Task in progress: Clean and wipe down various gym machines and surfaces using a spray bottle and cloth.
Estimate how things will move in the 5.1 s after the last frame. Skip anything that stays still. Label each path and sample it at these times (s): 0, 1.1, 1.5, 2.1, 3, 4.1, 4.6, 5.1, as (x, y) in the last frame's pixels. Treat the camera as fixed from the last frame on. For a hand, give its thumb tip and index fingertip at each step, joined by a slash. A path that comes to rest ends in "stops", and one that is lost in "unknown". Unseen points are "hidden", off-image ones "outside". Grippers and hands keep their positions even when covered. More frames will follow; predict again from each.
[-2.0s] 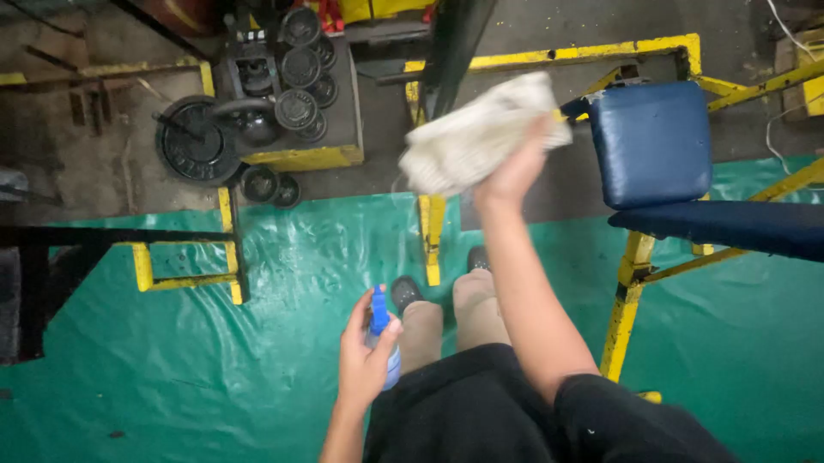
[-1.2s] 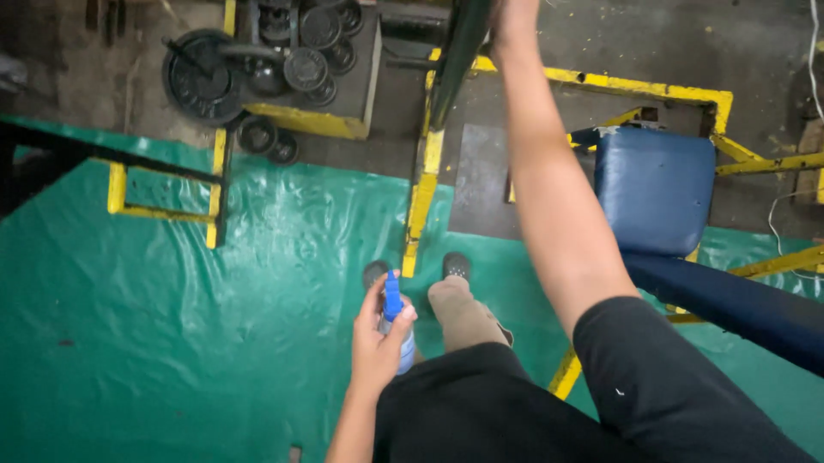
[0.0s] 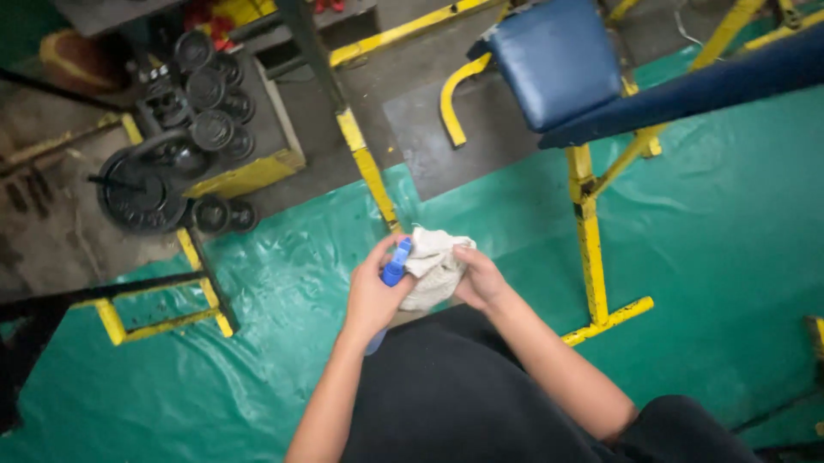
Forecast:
off-white cleaning cloth: (435, 266) (550, 327) (605, 391) outside outside outside outside outside
clear spray bottle with blue trigger: (386, 296) (574, 432) outside outside outside outside outside outside
left hand: (418, 274)/(402, 236) (612, 445)/(639, 412) outside outside outside outside outside outside
right hand: (455, 250)/(424, 242) (569, 363)/(543, 355) (628, 411)/(588, 375) outside/(666, 443) outside outside outside outside

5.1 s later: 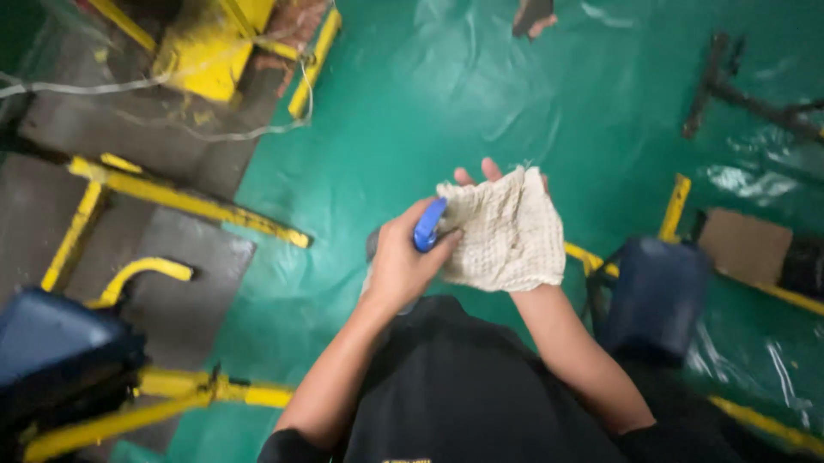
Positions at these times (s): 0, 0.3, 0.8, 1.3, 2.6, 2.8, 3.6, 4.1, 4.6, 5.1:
off-white cleaning cloth: (502, 234) (415, 109) outside outside outside outside outside outside outside outside
clear spray bottle with blue trigger: (412, 257) (344, 87) outside outside outside outside outside outside outside outside
left hand: (459, 236)/(442, 201) (379, 74)/(367, 42) outside outside outside outside outside outside outside outside
right hand: (540, 175)/(486, 160) (466, 78)/(410, 64) outside outside outside outside outside outside outside outside

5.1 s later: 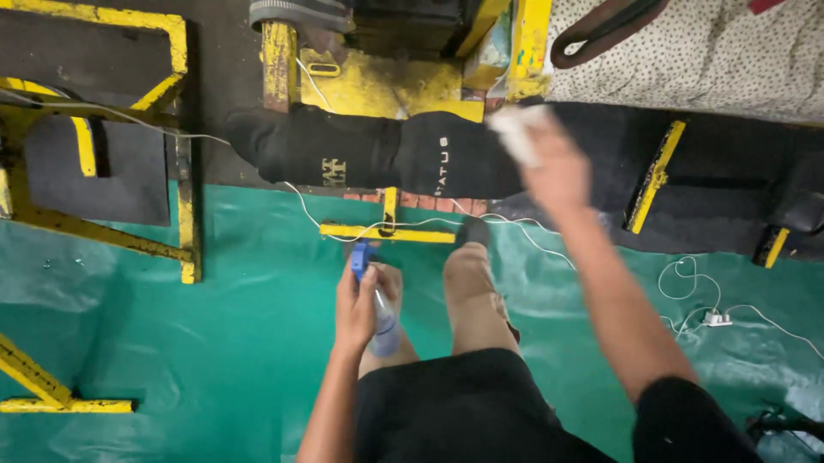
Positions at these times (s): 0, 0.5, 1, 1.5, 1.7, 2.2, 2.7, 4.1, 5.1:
off-white cleaning cloth: (519, 132) (514, 112) (495, 145) (279, 142) (313, 151) (449, 236) (415, 262) (355, 167) (357, 149)
clear spray bottle with blue trigger: (377, 309) (405, 314) (328, 298) (336, 332) (333, 329) (380, 322) (393, 308) (458, 193) (487, 157)
left hand: (373, 267)/(378, 250) (404, 272)/(409, 254) (330, 254)/(338, 237) (327, 285)/(336, 264) (330, 284)/(338, 263) (404, 287)/(394, 252) (408, 274)/(393, 254) (355, 186)/(324, 186) (384, 128)/(370, 127)
right hand: (523, 156)/(524, 129) (504, 137)/(510, 115) (478, 171)/(493, 140) (272, 177)/(257, 140) (345, 182)/(315, 156) (462, 231)/(458, 226) (427, 250)/(417, 243) (438, 195)/(464, 153) (491, 131)/(487, 130)

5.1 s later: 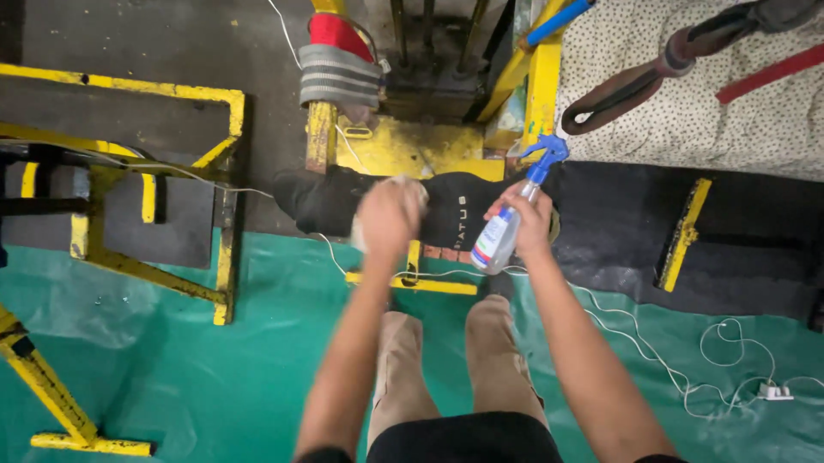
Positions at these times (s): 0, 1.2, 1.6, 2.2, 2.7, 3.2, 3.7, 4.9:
off-white cleaning cloth: (390, 210) (381, 243) (381, 195) (401, 206) (303, 184) (374, 130) (443, 201) (351, 250)
left hand: (415, 192)/(403, 191) (374, 261)/(366, 235) (396, 203)/(378, 175) (396, 218)/(390, 206) (338, 194)/(305, 177) (385, 167)/(359, 136) (463, 223)/(454, 189) (327, 246)/(329, 232)

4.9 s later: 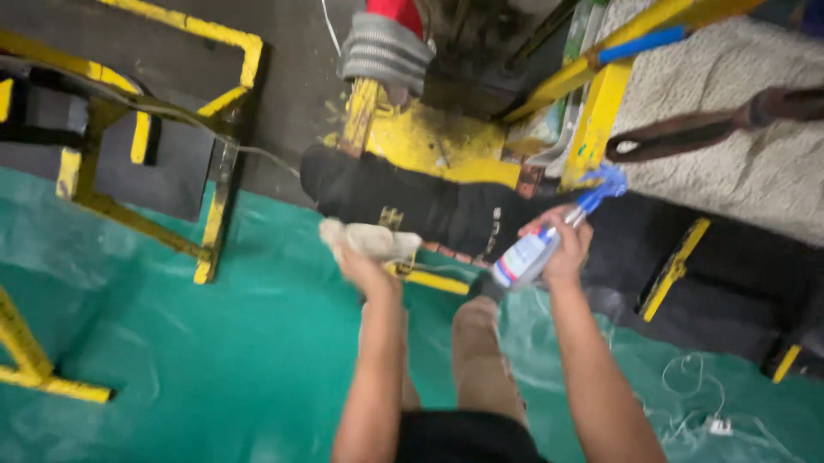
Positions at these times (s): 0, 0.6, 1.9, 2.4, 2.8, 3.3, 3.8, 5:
off-white cleaning cloth: (369, 240) (364, 183) (425, 171) (447, 259) (476, 211) (463, 275) (371, 175) (467, 395)
clear spray bottle with blue trigger: (543, 242) (546, 243) (550, 246) (552, 250) (556, 249) (552, 249) (555, 249) (495, 346)
left hand: (346, 233)/(349, 217) (394, 166)/(381, 139) (439, 176)/(422, 171) (449, 270)/(442, 257) (530, 206)/(515, 199) (474, 281)/(466, 274) (373, 170)/(354, 141) (501, 374)/(496, 321)
right hand: (559, 219)/(549, 219) (561, 220)/(550, 218) (563, 222)/(553, 221) (563, 228)/(552, 225) (574, 228)/(562, 223) (572, 226)/(559, 223) (572, 225)/(559, 223) (493, 349)/(504, 324)

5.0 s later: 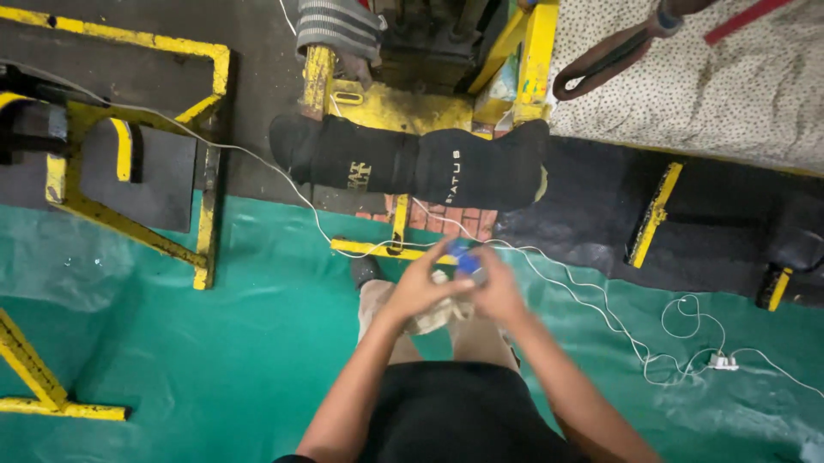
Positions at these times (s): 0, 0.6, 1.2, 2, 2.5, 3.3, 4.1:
off-white cleaning cloth: (440, 309) (437, 305) (588, 125) (526, 65) (527, 17) (525, 22) (534, 28)
clear spray bottle with blue trigger: (466, 270) (407, 264) (383, 211) (395, 109) (396, 104) stops
left hand: (468, 283)/(459, 241) (422, 256)/(415, 249) (390, 187)/(381, 194) (434, 127)/(419, 120) stops
right hand: (464, 272)/(472, 249) (436, 313)/(445, 297) (620, 97)/(637, 110) (505, 108)/(526, 57) (518, 40)/outside (518, 52)/(541, 0) (515, 51)/(554, 36)

